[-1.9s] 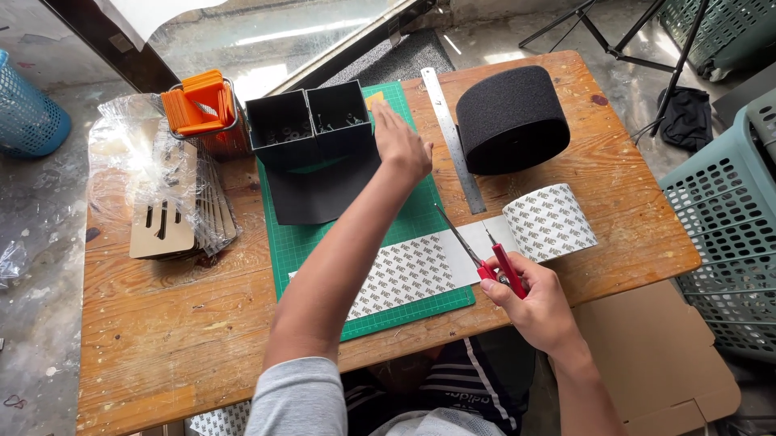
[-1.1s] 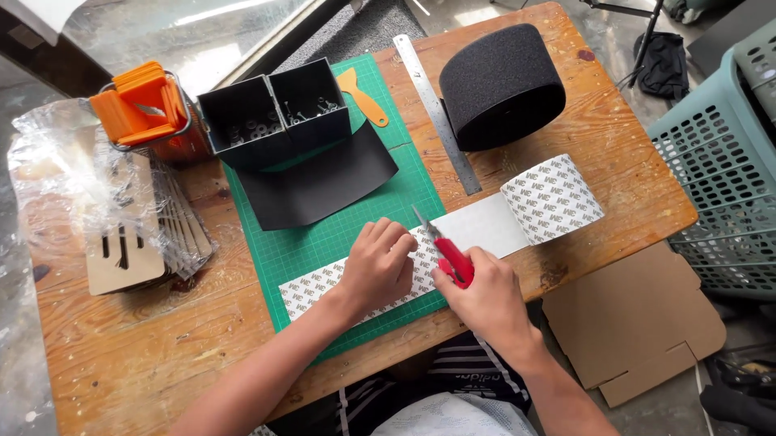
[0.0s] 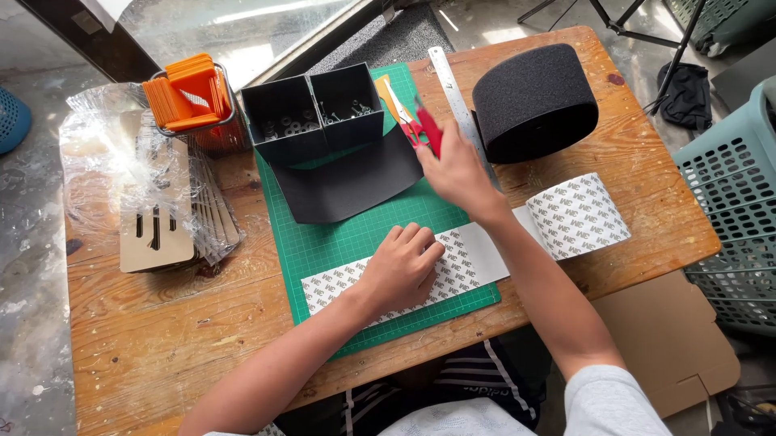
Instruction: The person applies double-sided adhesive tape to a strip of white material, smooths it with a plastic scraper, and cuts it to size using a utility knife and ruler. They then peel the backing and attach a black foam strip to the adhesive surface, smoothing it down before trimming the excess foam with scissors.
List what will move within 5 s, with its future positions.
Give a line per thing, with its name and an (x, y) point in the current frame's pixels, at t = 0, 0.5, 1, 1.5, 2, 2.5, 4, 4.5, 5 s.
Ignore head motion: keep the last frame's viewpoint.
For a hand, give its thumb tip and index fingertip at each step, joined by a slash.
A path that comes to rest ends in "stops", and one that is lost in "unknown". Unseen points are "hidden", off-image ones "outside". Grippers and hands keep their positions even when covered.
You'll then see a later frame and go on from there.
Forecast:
red utility knife: (430, 128) (485, 181) (483, 177) (514, 226) (518, 358) (515, 344) stops
steel ruler: (461, 114) (461, 114) (461, 114) (470, 182) (463, 280) stops
left hand: (431, 262)/(434, 258) (429, 261)/(436, 259) (429, 261)/(436, 259) (427, 260)/(435, 258) (441, 274)/(461, 264) stops
right hand: (418, 145)/(436, 140) (484, 199)/(503, 192) (477, 195)/(499, 191) (492, 246)/(491, 250) (494, 368)/(497, 362) (489, 344)/(497, 356) stops

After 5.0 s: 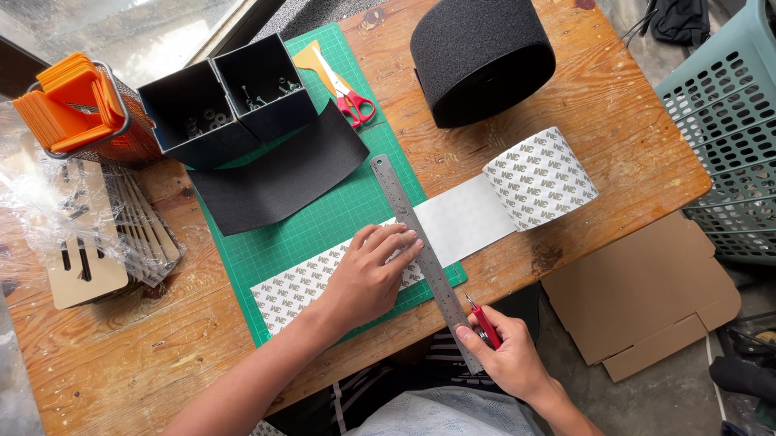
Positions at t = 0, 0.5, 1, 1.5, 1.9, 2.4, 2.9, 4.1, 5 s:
red utility knife: (486, 326) (485, 325) (485, 324) (491, 295) (433, 241) (420, 239) (426, 253) (382, 150) (384, 132)
right hand: (460, 330)/(472, 337) (460, 330)/(471, 336) (460, 329)/(473, 338) (480, 312)/(494, 289) (442, 256)/(439, 224) (433, 254)/(430, 214) (436, 283)/(437, 234) (390, 175)/(407, 153) (429, 361)/(456, 300)

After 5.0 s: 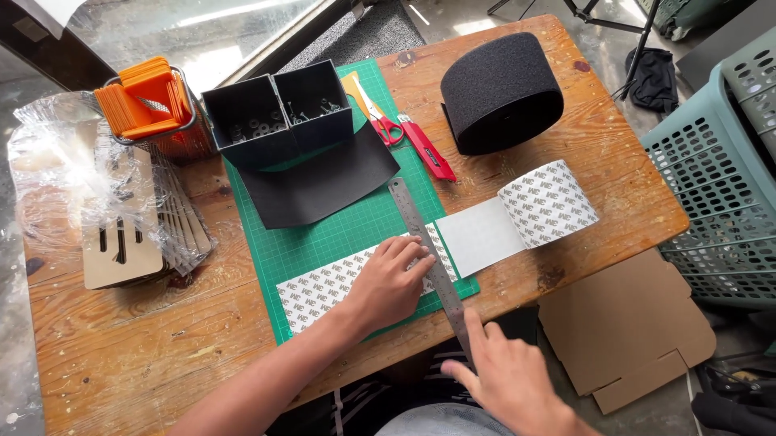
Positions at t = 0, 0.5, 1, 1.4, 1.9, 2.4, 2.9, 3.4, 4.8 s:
steel ruler: (435, 269) (452, 261) (415, 124) (408, 114) (424, 120) stops
roll of 3M double-sided tape: (547, 203) (547, 203) (547, 203) (547, 203) (547, 203) (518, 214) (477, 233) outside (445, 51)
left hand: (420, 270)/(432, 259) (397, 269)/(408, 251) (401, 269)/(413, 247) (403, 266)/(413, 246) (404, 266)/(413, 246) (406, 265)/(415, 246) (408, 265)/(416, 246) (405, 267)/(412, 244) (411, 267)/(419, 241)
right hand: (442, 369)/(469, 311) (496, 352)/(496, 311) (440, 177)/(447, 159) (432, 172)/(450, 161) (488, 194)/(512, 179) (493, 232)/(533, 200) (457, 258)/(503, 194) outside (448, 266)/(455, 256)

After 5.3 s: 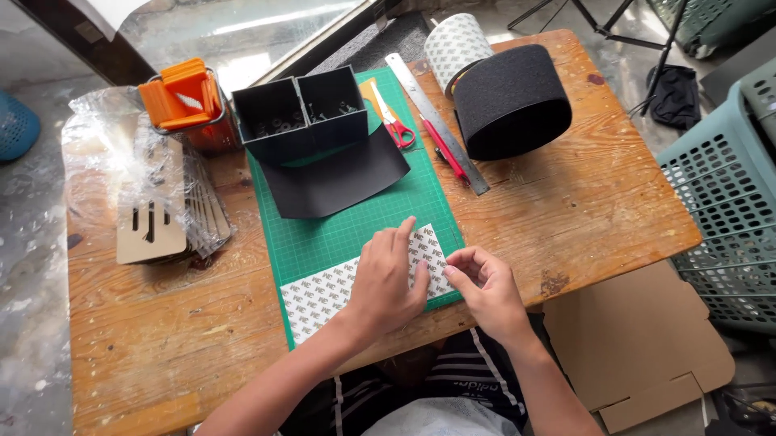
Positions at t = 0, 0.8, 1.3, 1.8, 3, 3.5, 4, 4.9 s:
white strip with 3M tape backing: (366, 285) (333, 305) (330, 312) (335, 307) (319, 304) (332, 323) (377, 283) (331, 300)
left hand: (419, 266)/(415, 221) (407, 280)/(404, 235) (401, 283)/(404, 238) (412, 301)/(393, 314) (391, 302)/(388, 313) (370, 303)/(365, 313) (156, 345)/(153, 357) (284, 329)/(291, 314)
right hand: (446, 270)/(445, 263) (424, 303)/(421, 302) (413, 303)/(412, 305) (413, 300)/(413, 305) (413, 294)/(402, 312) (421, 298)/(423, 307) (497, 251)/(503, 266) (480, 253)/(493, 238)

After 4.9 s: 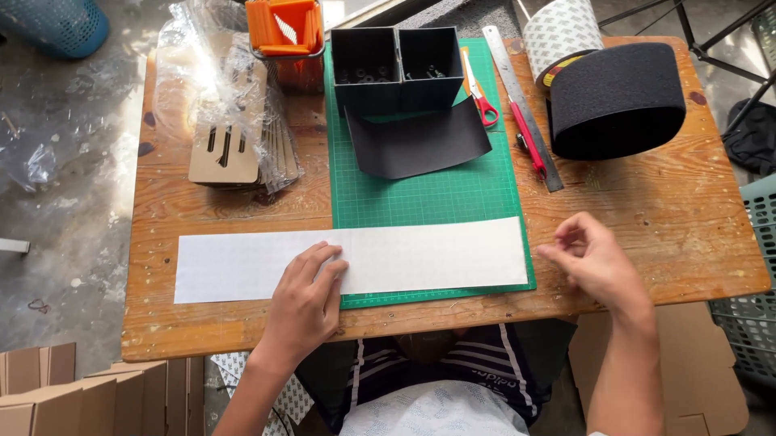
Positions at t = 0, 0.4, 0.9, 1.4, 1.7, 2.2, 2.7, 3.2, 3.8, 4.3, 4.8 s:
white strip with 3M tape backing: (424, 258) (445, 252) (454, 266) (454, 266) (454, 266) (358, 250) (330, 243) (325, 233) (323, 233) stops
black foam strip: (418, 143) (418, 143) (438, 175) (463, 234) (465, 251) (472, 254) (457, 255) (456, 254) (455, 255) (454, 254) (449, 251)
left hand: (337, 280)/(347, 266) (345, 278)/(359, 263) (326, 236)/(332, 183) (379, 252)/(390, 231) (366, 254)/(372, 263) (335, 269)/(346, 246) (332, 271)/(351, 248) (351, 261)/(354, 243) stops
right hand: (544, 249)/(560, 237) (515, 173)/(510, 158) (511, 149)/(513, 156) (563, 208)/(561, 197) (558, 227)/(557, 218) (550, 242)/(551, 237) (534, 240)/(534, 235) (528, 238)/(530, 237) (525, 239)/(531, 238) stops

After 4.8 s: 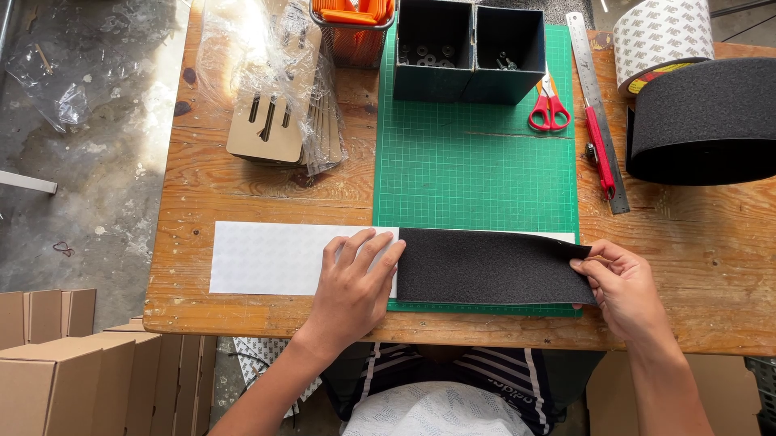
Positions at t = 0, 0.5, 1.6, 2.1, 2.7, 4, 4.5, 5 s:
white strip with 3M tape backing: (389, 263) (397, 252) (436, 222) (445, 215) (452, 215) (472, 255) (464, 298) (452, 338)
black foam strip: (496, 266) (494, 267) (495, 279) (492, 277) (492, 278) (486, 281) (498, 288) (500, 319)
left hand: (388, 266)/(401, 246) (391, 264)/(401, 245) (395, 276)/(409, 255) (397, 275)/(411, 256) (397, 276)/(411, 257) (401, 281)/(414, 260) (419, 335)/(413, 268) (337, 335)/(370, 312)
right hand: (573, 261)/(591, 265) (575, 261)/(578, 262) (576, 274)/(583, 287) (575, 272)/(585, 287) (574, 275)/(593, 287) (576, 270)/(567, 262) (564, 313)/(562, 282) (589, 356)/(572, 336)

